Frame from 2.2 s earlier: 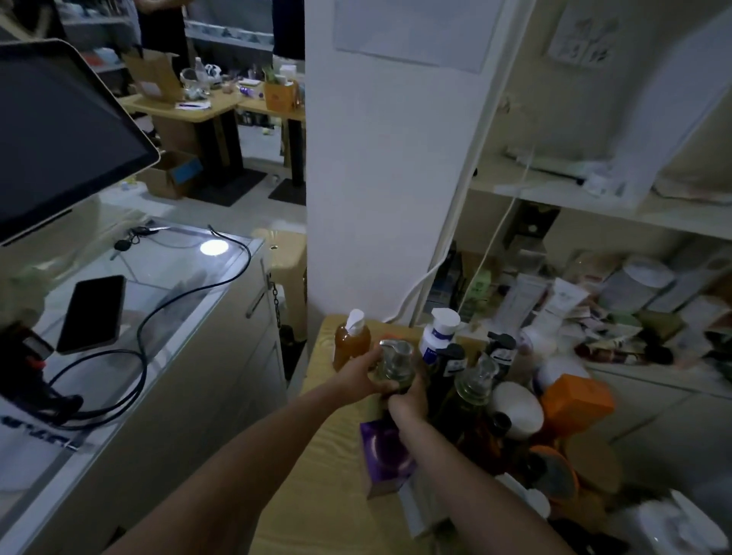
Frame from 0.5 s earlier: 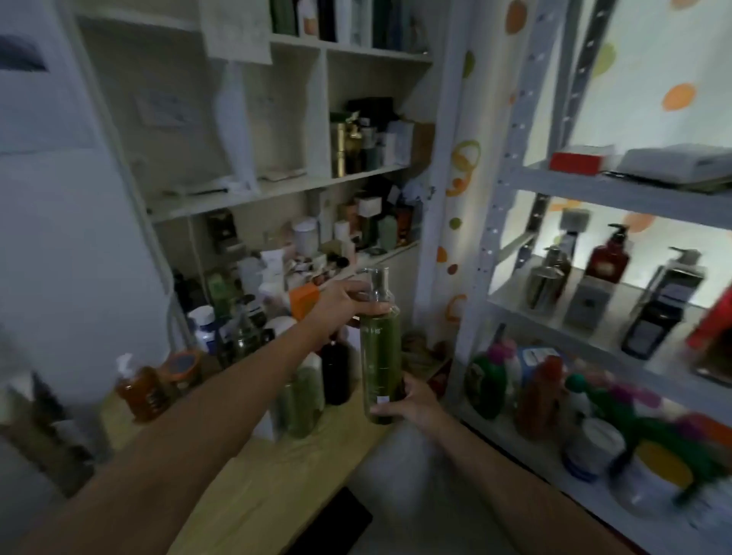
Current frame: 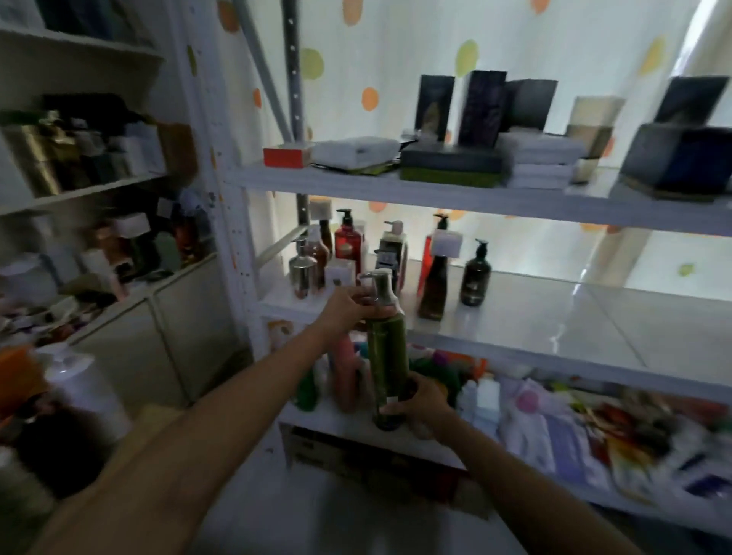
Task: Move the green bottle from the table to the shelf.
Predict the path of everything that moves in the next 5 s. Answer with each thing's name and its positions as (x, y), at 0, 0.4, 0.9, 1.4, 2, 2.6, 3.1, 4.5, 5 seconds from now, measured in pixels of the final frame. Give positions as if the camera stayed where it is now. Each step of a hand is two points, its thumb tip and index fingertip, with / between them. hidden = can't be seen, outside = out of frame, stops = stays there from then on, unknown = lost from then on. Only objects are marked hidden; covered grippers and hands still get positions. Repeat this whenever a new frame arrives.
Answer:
green pump bottle: (388, 355) (509, 335) (506, 290) (501, 277) (489, 284) stops
left hand: (389, 315)/(388, 305) (520, 305)/(515, 297) (523, 267)/(514, 261) (515, 270)/(493, 258) (490, 303)/(479, 287) (486, 308)/(476, 294) (485, 307)/(475, 296) (463, 357)/(446, 318) (231, 423)/(184, 388)
right hand: (378, 411)/(389, 382) (492, 383)/(504, 361) (497, 324)/(507, 309) (482, 304)/(501, 301) (482, 316)/(494, 304) (483, 310)/(491, 296) (484, 309)/(489, 297) (473, 352)/(479, 319) (260, 406)/(268, 353)

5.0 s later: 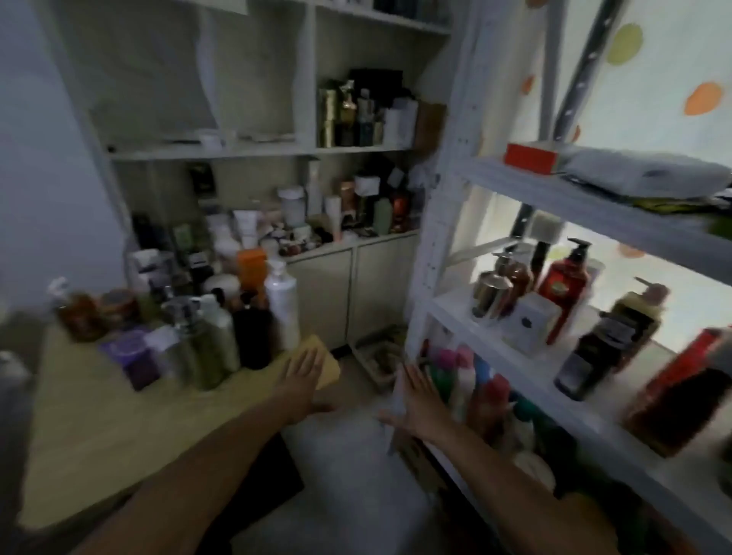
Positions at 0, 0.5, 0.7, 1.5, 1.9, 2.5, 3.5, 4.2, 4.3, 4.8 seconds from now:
green pump bottle: (200, 348) (200, 348) (200, 348) (188, 352) (234, 340) (467, 413) outside outside outside outside
left hand: (338, 401)/(320, 346) (167, 394)/(120, 365) (165, 366)/(117, 331) (169, 329)/(172, 315) (214, 325)/(227, 298) (448, 448)/(460, 410) outside outside outside outside
right hand: (364, 409)/(399, 357) (168, 403)/(194, 343) (140, 380)/(182, 337) (162, 382)/(186, 355) (189, 371)/(223, 356) (418, 455)/(464, 447) outside (722, 498)/outside (721, 496)/outside (727, 486)/outside

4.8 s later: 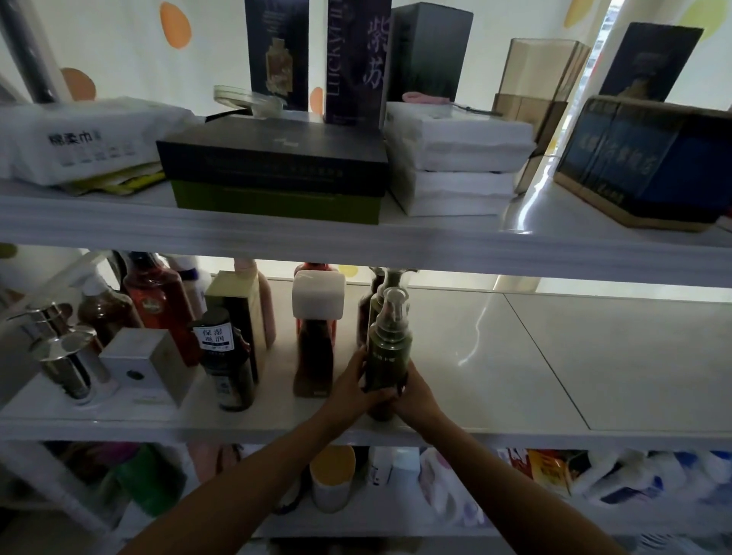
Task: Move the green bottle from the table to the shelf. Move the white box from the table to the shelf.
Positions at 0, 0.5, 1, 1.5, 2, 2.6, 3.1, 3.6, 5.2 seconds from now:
left hand: (395, 391)/(376, 353) (387, 375)/(371, 340) (393, 392)/(377, 350) (360, 518)/(303, 430) outside unknown
right hand: (376, 392)/(391, 352) (371, 374)/(387, 340) (373, 408)/(391, 364) (352, 525)/(360, 424) outside unknown

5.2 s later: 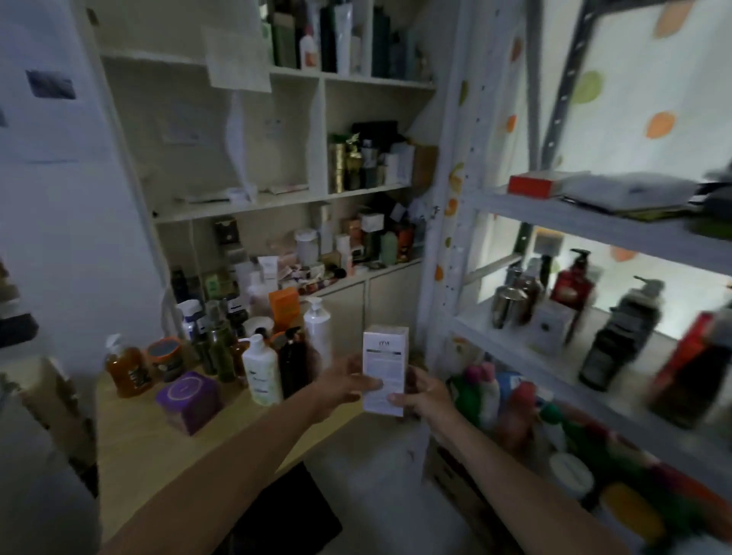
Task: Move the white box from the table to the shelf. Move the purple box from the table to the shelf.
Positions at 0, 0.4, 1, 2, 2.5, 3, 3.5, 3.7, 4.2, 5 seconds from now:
tall white box: (385, 371) (641, 470) outside outside outside outside stops
left hand: (387, 386)/(384, 361) (644, 522)/(635, 480) outside outside outside outside outside outside/(678, 473) (362, 464)/(323, 416) (194, 418)/(142, 398)
right hand: (387, 402)/(392, 375) (669, 527)/(666, 482) outside outside outside outside outside outside (389, 466)/(393, 408) (204, 418)/(215, 372)

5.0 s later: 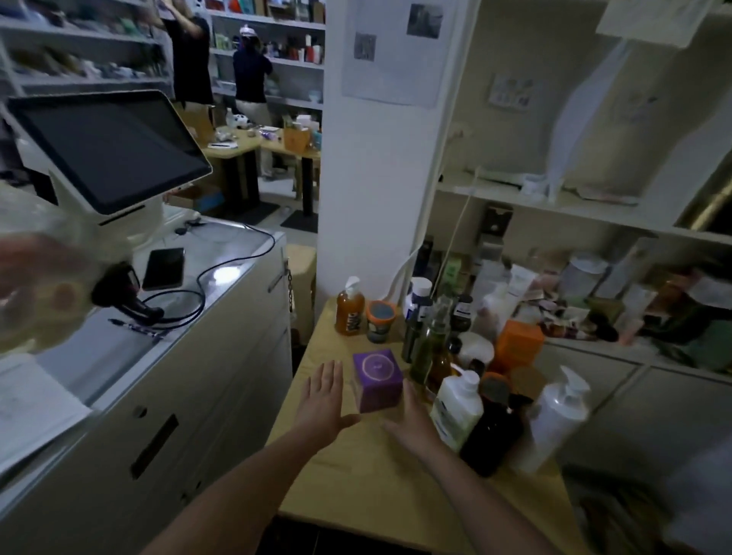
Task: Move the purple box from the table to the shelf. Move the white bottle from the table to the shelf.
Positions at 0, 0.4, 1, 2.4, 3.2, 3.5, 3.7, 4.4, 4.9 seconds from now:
left hand: (361, 412)/(336, 358) (380, 391)/(355, 338) (373, 389)/(365, 353) unknown
right hand: (370, 420)/(403, 375) (372, 391)/(393, 346) (369, 388)/(395, 362) unknown

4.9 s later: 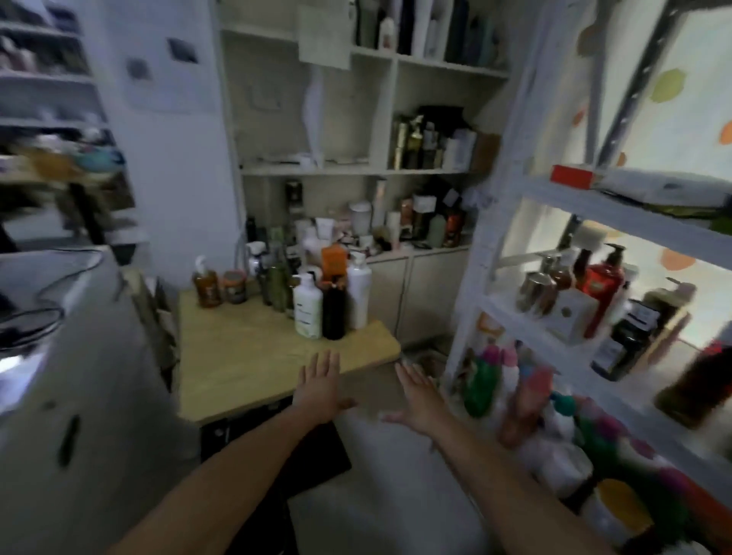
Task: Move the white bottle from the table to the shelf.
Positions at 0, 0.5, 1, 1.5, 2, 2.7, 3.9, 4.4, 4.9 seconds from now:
white pump bottle with pale green label: (308, 307) (308, 307) (308, 307) (305, 310) (308, 316) (305, 330) (609, 531) outside outside
left hand: (360, 395)/(333, 347) (205, 353)/(175, 321) (238, 326)/(219, 293) (265, 292)/(260, 262) (297, 305)/(303, 286) (291, 319)/(300, 299) (590, 519)/(599, 482) outside outside
right hand: (374, 409)/(399, 357) (247, 362)/(272, 320) (266, 329)/(292, 295) (292, 302)/(312, 279) (301, 304)/(310, 293) (293, 308)/(309, 299) outside/(611, 552) outside outside

